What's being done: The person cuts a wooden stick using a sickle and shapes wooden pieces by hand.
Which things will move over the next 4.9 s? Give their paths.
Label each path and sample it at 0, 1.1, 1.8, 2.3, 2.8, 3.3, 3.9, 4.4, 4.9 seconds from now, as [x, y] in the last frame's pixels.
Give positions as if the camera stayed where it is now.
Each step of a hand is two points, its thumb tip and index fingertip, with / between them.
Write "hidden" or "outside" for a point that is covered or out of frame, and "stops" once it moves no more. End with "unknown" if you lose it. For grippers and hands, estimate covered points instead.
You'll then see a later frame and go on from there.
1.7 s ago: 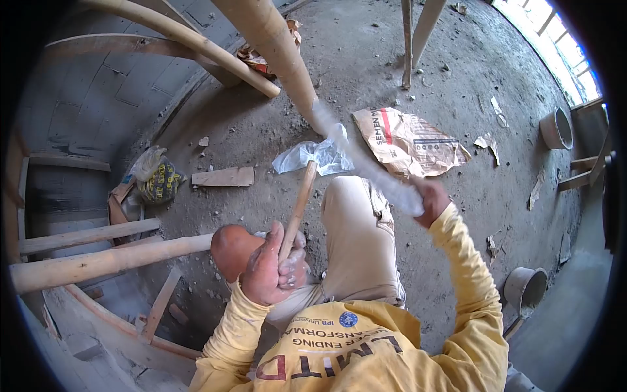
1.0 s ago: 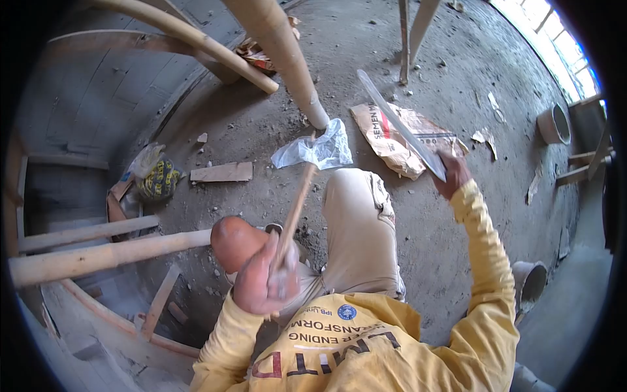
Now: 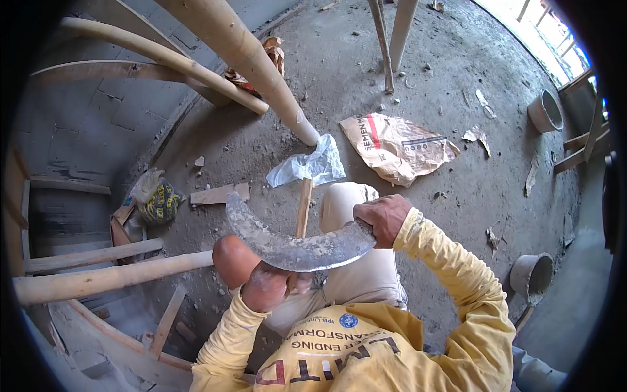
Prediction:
curved metal sickle: [309, 254] [318, 237] [304, 248] [399, 124] [273, 231] [308, 245] [376, 138] [204, 158] [265, 83]
short wooden stick: [302, 225] [289, 238] [287, 235] [279, 243] [271, 232] [282, 249] [199, 226] [225, 223] [211, 230]
left hand: [298, 261]/[313, 256] [279, 262]/[288, 267] [277, 252]/[291, 263] [268, 256]/[292, 255] [256, 245]/[283, 256] [272, 256]/[277, 286] [194, 243]/[216, 227] [221, 238]/[235, 223] [203, 232]/[217, 222]
right hand: [367, 234]/[367, 218] [377, 213]/[379, 199] [363, 223]/[356, 206] [382, 184]/[382, 181] [325, 230]/[330, 211] [368, 200]/[362, 188] [383, 187]/[388, 189] [235, 209]/[230, 187] [256, 156]/[265, 159]

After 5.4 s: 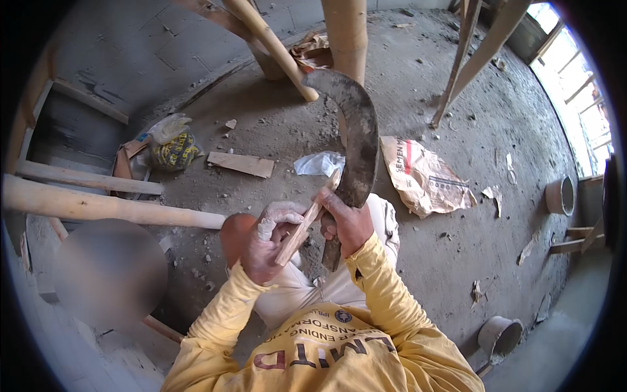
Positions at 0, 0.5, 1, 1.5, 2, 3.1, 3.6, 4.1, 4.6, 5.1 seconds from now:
curved metal sickle: [362, 142] [302, 221] [319, 227] [394, 188] [357, 224] [362, 239] [355, 232] [439, 165] [416, 138] [456, 159]
short wooden stick: [308, 218] [310, 186] [322, 208] [326, 206] [343, 218] [352, 235] [344, 208] [338, 253] [376, 227] [357, 219]
left hand: [298, 234]/[294, 216] [286, 207]/[300, 233] [292, 230]/[305, 248] [295, 224]/[317, 246] [311, 239]/[322, 255] [315, 271]/[317, 277] [318, 229]/[336, 246] [298, 253]/[317, 278] [364, 250]/[361, 255] [357, 219]/[363, 234]
right hand: [326, 190]/[322, 202] [345, 230]/[349, 209] [383, 217]/[381, 200] [419, 218]/[427, 208] [413, 220]/[412, 207] [431, 213]/[431, 202] [412, 237]/[419, 223] [454, 198]/[457, 192] [393, 194]/[390, 185] [389, 196]/[379, 199]

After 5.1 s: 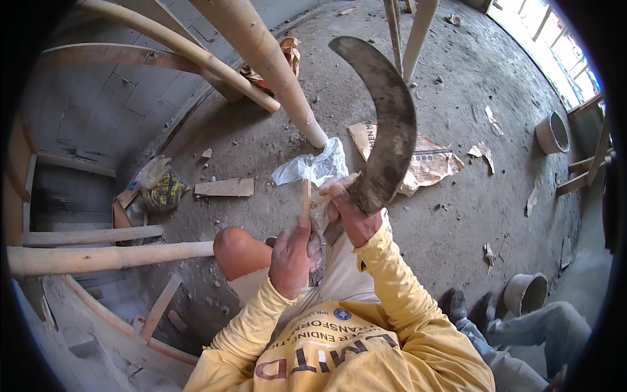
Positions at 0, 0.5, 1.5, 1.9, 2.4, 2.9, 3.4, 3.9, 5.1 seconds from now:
curved metal sickle: [395, 127] [418, 140] [299, 196] [229, 186] [222, 200] [228, 206] [225, 208] stops
short wooden stick: [305, 218] [249, 256] [266, 216] [257, 214] [250, 214] [240, 217] [240, 219] [235, 220] [237, 215]
left hand: [302, 217]/[317, 230] [243, 254]/[255, 275] [267, 216]/[271, 219] [255, 213]/[260, 214] [250, 210]/[252, 209] [240, 213]/[242, 209] [238, 216]/[245, 211] [234, 215]/[240, 209] [235, 211]/[242, 207]
right hand: [328, 187]/[324, 192] [378, 200]/[380, 200] [329, 203]/[325, 188] [252, 197]/[247, 184] [244, 211]/[237, 202] [250, 217]/[243, 207] [245, 220]/[238, 210] stops

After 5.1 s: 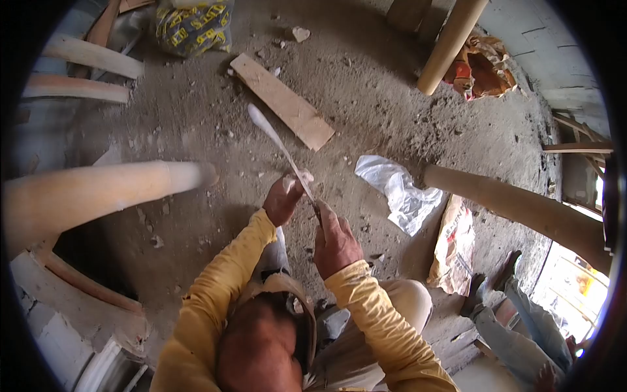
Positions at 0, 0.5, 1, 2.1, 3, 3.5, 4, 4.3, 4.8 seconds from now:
curved metal sickle: [293, 165] [298, 153] [300, 152] [299, 160] [302, 162] [311, 158] [315, 169] [305, 174] [381, 165]
short wooden stick: [292, 185] [294, 178] [299, 177] [305, 174] [307, 177] [309, 175] [306, 181] [302, 186] [274, 197]
left hand: [300, 185]/[306, 176] [310, 181]/[313, 173] [314, 177]/[317, 174] [315, 178]/[314, 170] [316, 176]/[315, 169] [315, 173]/[315, 165] [310, 186]/[304, 177] [306, 191]/[298, 183] [276, 206]/[274, 186]
right hand: [323, 231]/[325, 202] [329, 226]/[332, 202] [332, 223]/[342, 198] [335, 223]/[345, 201] [337, 210]/[347, 187] [338, 203]/[348, 179] [335, 206]/[336, 194] [335, 210]/[336, 193] [391, 189]/[400, 183]

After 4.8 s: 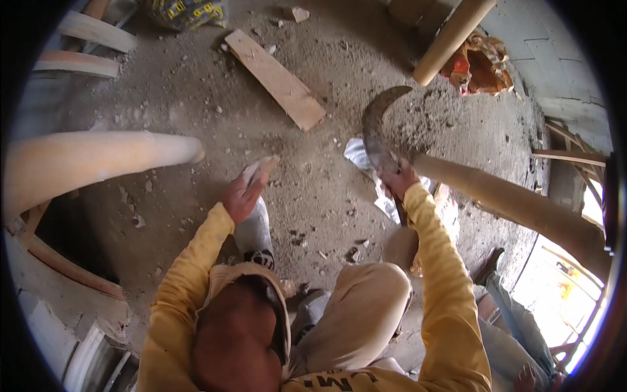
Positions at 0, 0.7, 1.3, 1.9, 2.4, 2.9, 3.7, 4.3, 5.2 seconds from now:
short wooden stick: [262, 173] [289, 200] [295, 199] [292, 197] [280, 196] [281, 198] [280, 210] [276, 215] [285, 231]
small thin metal piece: hidden [332, 177] [326, 181] [330, 187] [320, 200] [328, 201] [335, 218] [334, 223] [330, 239]
left hand: [263, 182]/[262, 163] [294, 201]/[299, 195] [305, 203]/[313, 190] [305, 200]/[306, 178] [299, 202]/[304, 184] [308, 209]/[315, 187] [308, 221]/[320, 205] [306, 229]/[317, 208] [316, 244]/[324, 229]
right hand: [380, 173]/[389, 168] [329, 183]/[336, 178] [338, 181]/[333, 174] [331, 193]/[336, 183] [325, 213]/[335, 202] [331, 209]/[341, 199] [342, 227]/[344, 220] [344, 233]/[346, 229] [337, 242]/[342, 250]

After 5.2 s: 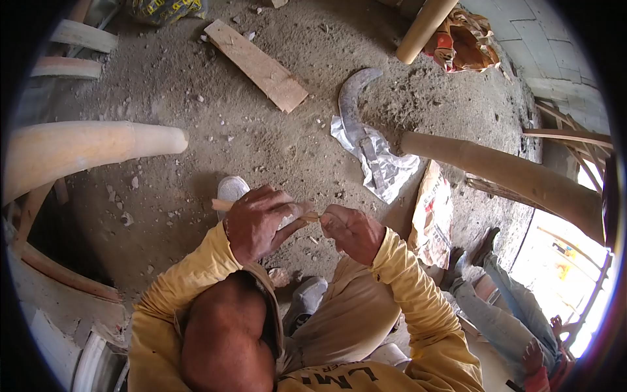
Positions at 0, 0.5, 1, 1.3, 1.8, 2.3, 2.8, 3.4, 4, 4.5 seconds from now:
short wooden stick: [267, 211] [279, 221] [297, 226] [290, 232] [265, 195] [221, 183] [264, 190] [264, 185] [277, 171] [295, 203]
small thin metal piece: [315, 218] [322, 228] [340, 226] [339, 235] [285, 167] [211, 155] [268, 163] [269, 159] [277, 141] [292, 168]
left hand: [300, 222]/[308, 206] [308, 233]/[316, 217] [319, 236]/[330, 217] [321, 244]/[334, 227] [277, 192]/[287, 178] [210, 161]/[225, 160] [264, 167]/[278, 176] [266, 164]/[278, 172] [270, 144]/[279, 140] [274, 152]/[287, 163]
right hand: [323, 219]/[330, 229] [329, 226]/[329, 242] [356, 159]/[326, 182] [340, 166]/[314, 196] [332, 154]/[308, 169] [218, 172]/[219, 188] [263, 170]/[259, 180] [263, 167]/[258, 174] [282, 172]/[266, 178] [299, 199]/[279, 205]

